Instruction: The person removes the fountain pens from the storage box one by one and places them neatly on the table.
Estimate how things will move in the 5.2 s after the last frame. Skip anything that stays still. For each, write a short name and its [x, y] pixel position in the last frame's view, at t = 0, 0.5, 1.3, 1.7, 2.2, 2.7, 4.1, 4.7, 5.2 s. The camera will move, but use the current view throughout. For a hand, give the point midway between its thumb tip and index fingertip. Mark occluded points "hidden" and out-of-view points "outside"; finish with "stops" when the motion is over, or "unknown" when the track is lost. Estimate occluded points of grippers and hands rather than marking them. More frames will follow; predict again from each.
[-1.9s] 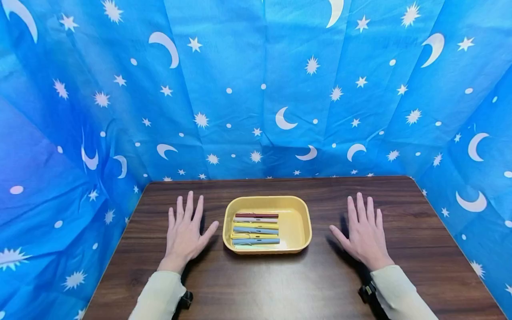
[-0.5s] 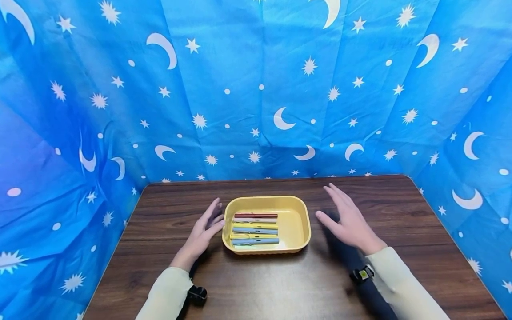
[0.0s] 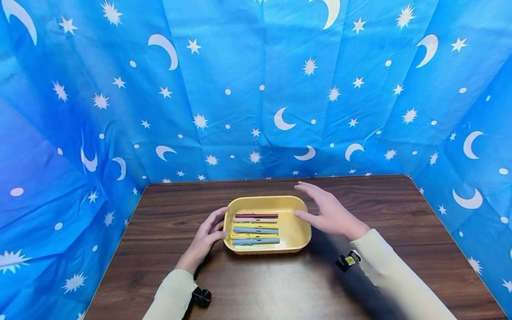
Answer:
right hand: [283, 198] [266, 196] [253, 197] [248, 205] [249, 210] [249, 213] [254, 215] stops

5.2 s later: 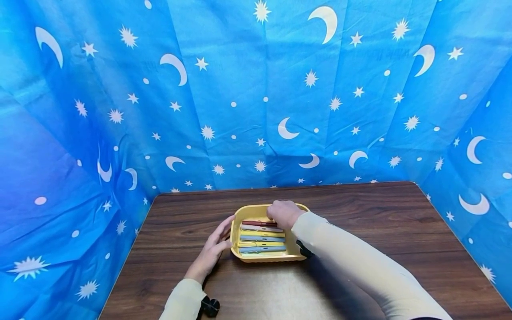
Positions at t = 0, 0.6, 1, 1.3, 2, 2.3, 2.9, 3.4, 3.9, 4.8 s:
dark red fountain pen: [263, 224] [263, 224] [264, 223] [266, 223] [264, 218] [263, 214] [272, 206] [283, 212] [292, 213] [313, 209]
right hand: [264, 222] [263, 221] [264, 218] [265, 217] [266, 219] [265, 217] [275, 212] [286, 210] [295, 210] [317, 206]

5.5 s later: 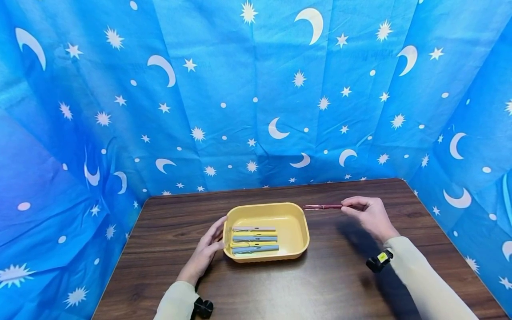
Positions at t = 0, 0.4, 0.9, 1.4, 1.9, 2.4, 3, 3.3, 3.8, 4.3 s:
dark red fountain pen: [326, 207] [334, 210] [337, 213] [335, 215] [333, 215] stops

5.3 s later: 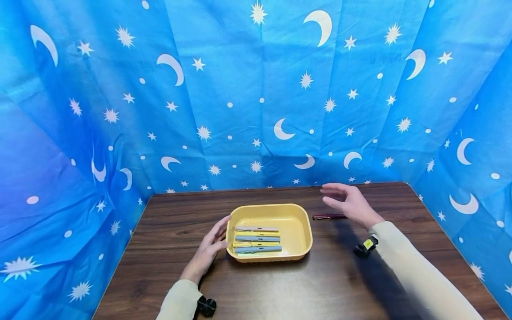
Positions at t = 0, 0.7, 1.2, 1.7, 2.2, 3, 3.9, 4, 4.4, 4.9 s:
right hand: [310, 192] [273, 196] [260, 203] [250, 209] [252, 217] [252, 224] [253, 228] [253, 228] [253, 231] [255, 232]

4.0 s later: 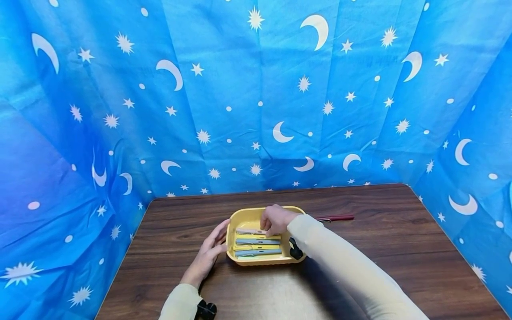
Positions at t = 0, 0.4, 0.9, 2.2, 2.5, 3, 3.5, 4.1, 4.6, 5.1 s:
pale pink fountain pen: [258, 232] [259, 233] [260, 232] [260, 227] [262, 223] [269, 219] [290, 213] [320, 209] [334, 215] [337, 224]
right hand: [253, 231] [253, 233] [255, 234] [258, 226] [259, 222] [268, 217] [288, 212] [316, 209] [330, 214] [333, 222]

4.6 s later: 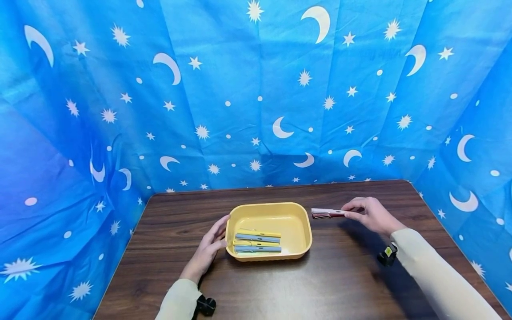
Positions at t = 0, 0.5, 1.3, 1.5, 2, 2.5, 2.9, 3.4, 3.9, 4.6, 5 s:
pale pink fountain pen: [334, 212] [337, 220] stops
right hand: [330, 211] [333, 218] [332, 222] [333, 222] [332, 221] [331, 221] [331, 221] [332, 220] [332, 220] [336, 221] [338, 221]

